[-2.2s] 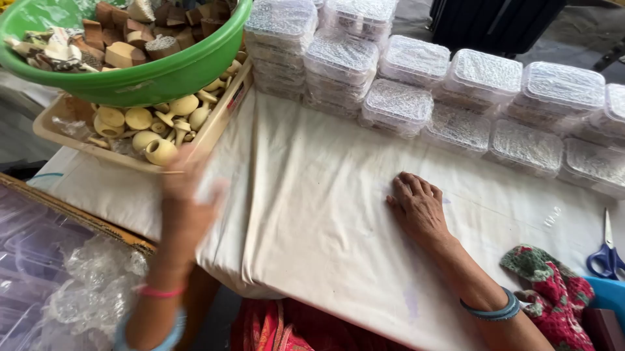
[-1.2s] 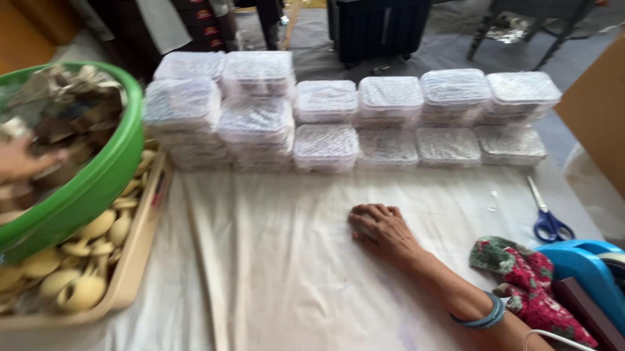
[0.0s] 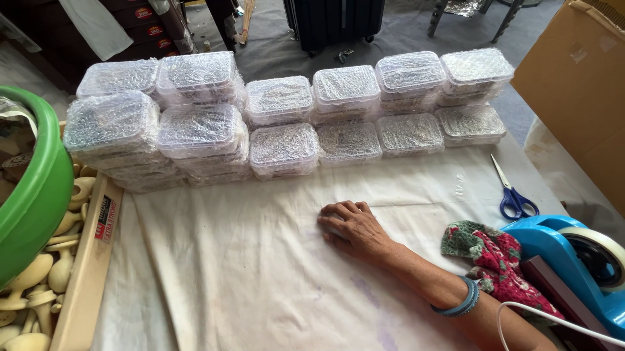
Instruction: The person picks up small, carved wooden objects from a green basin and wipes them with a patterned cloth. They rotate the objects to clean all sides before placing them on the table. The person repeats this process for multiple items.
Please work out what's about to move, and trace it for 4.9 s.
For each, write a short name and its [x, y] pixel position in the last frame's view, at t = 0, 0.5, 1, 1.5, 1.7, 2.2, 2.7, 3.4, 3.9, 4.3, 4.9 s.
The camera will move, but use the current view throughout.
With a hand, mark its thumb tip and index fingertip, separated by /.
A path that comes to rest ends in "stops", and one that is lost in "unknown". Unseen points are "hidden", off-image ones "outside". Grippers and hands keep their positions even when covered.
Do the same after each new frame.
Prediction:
carved wooden printing block: hidden hidden [330, 212] [353, 224] [354, 225] [345, 226] [348, 216] [325, 212] [351, 226] [332, 220] [328, 220]
red and green patterned cloth: [491, 261] [491, 261] [491, 261] [474, 263] [411, 247] [365, 248] [365, 254] [380, 241] [366, 254] [376, 248] [354, 216]
right hand: [326, 237]/[320, 221] [325, 234]/[319, 219] [385, 257]/[372, 224] [464, 249]/[455, 230] [407, 226]/[403, 209] [362, 231]/[354, 214] [360, 235]/[353, 220] [381, 209]/[381, 199] [358, 210]/[360, 198] [369, 216]/[369, 205] [351, 216]/[359, 197]

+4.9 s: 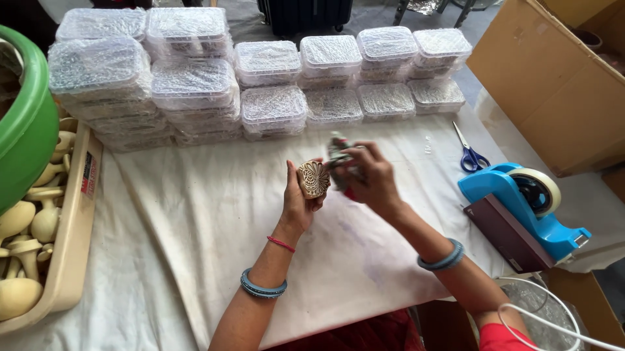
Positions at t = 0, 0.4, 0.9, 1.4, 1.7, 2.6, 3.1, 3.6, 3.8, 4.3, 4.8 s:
carved wooden printing block: [312, 179] [304, 180] [309, 186] [304, 177] [302, 174] [300, 173] [311, 166] [323, 157] [324, 157] [313, 152] [314, 153]
red and green patterned cloth: [341, 168] [312, 173] [317, 170] [315, 182] [311, 190] [310, 183] [324, 170] [345, 162] [371, 149] [332, 158] [337, 165]
left hand: [287, 162]/[322, 160] [289, 161]/[313, 167] [290, 160]/[316, 165] [290, 163]/[317, 165] [287, 163]/[314, 163] [287, 165]/[311, 166] [296, 150]/[320, 154] [322, 144]/[334, 146] [310, 143]/[328, 149] [293, 149]/[318, 144] [299, 143]/[316, 147]
right hand: [337, 170]/[344, 153] [309, 183]/[314, 168] [313, 172]/[320, 159] [309, 190]/[317, 172] [310, 199]/[313, 180] [307, 200]/[312, 179] [323, 176]/[328, 161] [344, 147]/[353, 138] [372, 131]/[374, 125] [334, 172]/[333, 150] [336, 159]/[340, 148]

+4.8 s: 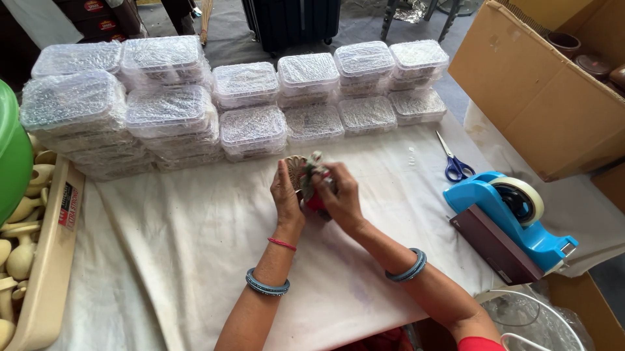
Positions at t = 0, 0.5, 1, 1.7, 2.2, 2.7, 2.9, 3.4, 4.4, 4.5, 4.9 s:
carved wooden printing block: [295, 172] [311, 165] [313, 172] [316, 181] [313, 174] [308, 176] [310, 175] [317, 194] [309, 188] [308, 189] [324, 181]
red and green patterned cloth: [315, 183] [329, 183] [314, 171] [326, 166] [331, 182] [325, 185] [331, 185] [324, 170] [337, 170] stops
left hand: [279, 163]/[297, 166] [307, 166]/[316, 163] [323, 190]/[319, 180] [323, 185]/[318, 171] [313, 169]/[322, 169] [302, 166]/[306, 160] [288, 167]/[311, 156] [298, 170]/[325, 181] [291, 163]/[318, 174] [287, 163]/[317, 177] [303, 165]/[324, 170]
right hand: [315, 177]/[319, 166] [329, 161]/[327, 158] [318, 176]/[321, 166] [324, 173]/[330, 162] [331, 162]/[328, 158] [318, 174]/[324, 165] [324, 167]/[331, 166] [321, 171]/[326, 159] [332, 154]/[338, 148] [337, 152]/[335, 148] [326, 163]/[328, 161]

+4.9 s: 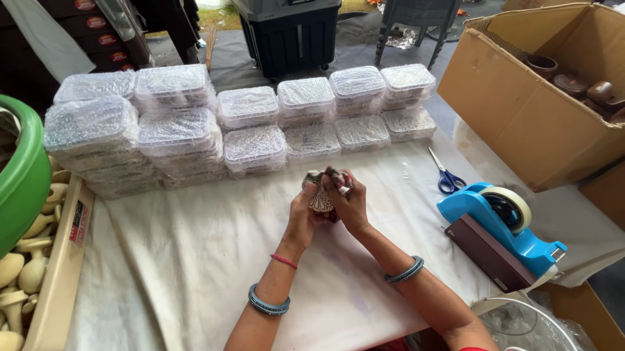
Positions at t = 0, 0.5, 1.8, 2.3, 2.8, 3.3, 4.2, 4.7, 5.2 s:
carved wooden printing block: [321, 198] hidden [325, 194] [319, 193] [310, 182] [322, 195] [296, 186] [315, 187] [329, 188]
red and green patterned cloth: [330, 185] [310, 195] [341, 193] [333, 192] [335, 193] [339, 189] [319, 186] [331, 186] [348, 190]
left hand: [301, 183]/[322, 187] [313, 203]/[309, 197] [317, 190]/[325, 193] [310, 187]/[319, 194] [308, 186]/[309, 182] [311, 187]/[316, 183] [301, 189]/[301, 181] [315, 194]/[306, 177] [339, 202]/[332, 191]
right hand: [323, 181]/[325, 179] [315, 204]/[315, 190] [333, 177]/[331, 175] [330, 178]/[326, 173] [336, 171]/[333, 168] [337, 173]/[337, 168] [315, 202]/[310, 177] [327, 178]/[333, 161] [348, 167]/[348, 168]

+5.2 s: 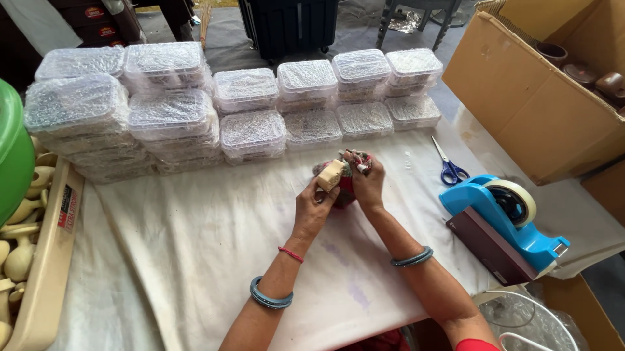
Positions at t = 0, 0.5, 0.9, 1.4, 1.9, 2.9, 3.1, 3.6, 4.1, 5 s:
carved wooden printing block: [330, 175] [331, 175] [332, 175] [322, 181] [311, 174] [300, 175] [309, 178] [318, 187] [293, 177] [301, 185]
red and green patterned cloth: [349, 177] [317, 170] [355, 171] [339, 178] [331, 173] [324, 179] [321, 175] [331, 165] [319, 185] [319, 178]
left hand: [340, 190]/[333, 178] [322, 192]/[318, 184] [339, 188]/[337, 177] [323, 184]/[329, 176] [317, 178]/[319, 170] [288, 172]/[301, 158] [295, 171]/[311, 160] [304, 174]/[319, 168] [274, 172]/[299, 165] [291, 172]/[312, 169]
right hand: [349, 154]/[350, 155] [314, 194]/[309, 171] [355, 149]/[355, 147] [338, 159]/[336, 160] [328, 168]/[331, 157] [314, 200]/[309, 179] [318, 195]/[317, 173] [324, 184]/[331, 164] [310, 210]/[313, 186] [309, 207]/[311, 179]

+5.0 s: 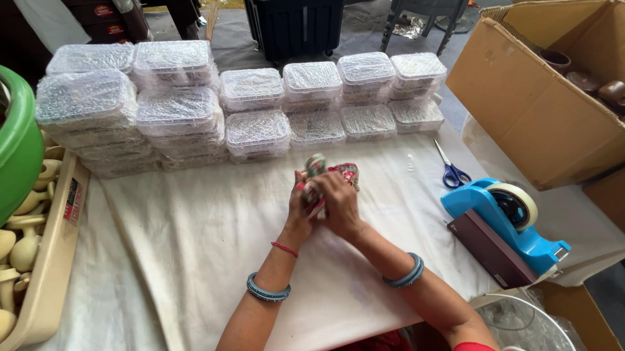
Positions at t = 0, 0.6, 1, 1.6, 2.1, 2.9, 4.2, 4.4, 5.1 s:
carved wooden printing block: [306, 187] [316, 193] [301, 186] [305, 180] [306, 182] [325, 201] [305, 178] [322, 180] [307, 174]
red and green patterned cloth: [323, 180] [329, 176] [320, 176] [325, 183] [323, 184] [335, 181] [321, 175] [340, 171] [325, 174]
left hand: [295, 174]/[317, 172] [304, 173]/[326, 175] [285, 173]/[311, 171] [292, 173]/[316, 172] [296, 173]/[318, 173] [319, 177]/[328, 183] [300, 173]/[301, 171] [312, 176]/[316, 176] [309, 175]/[304, 164]
right hand: [312, 209]/[316, 181] [325, 191]/[331, 169] [316, 198]/[320, 175] [314, 198]/[319, 181] [313, 202]/[319, 180] [329, 176]/[327, 168] [311, 192]/[320, 164] [330, 175]/[335, 169] [319, 188]/[324, 157]

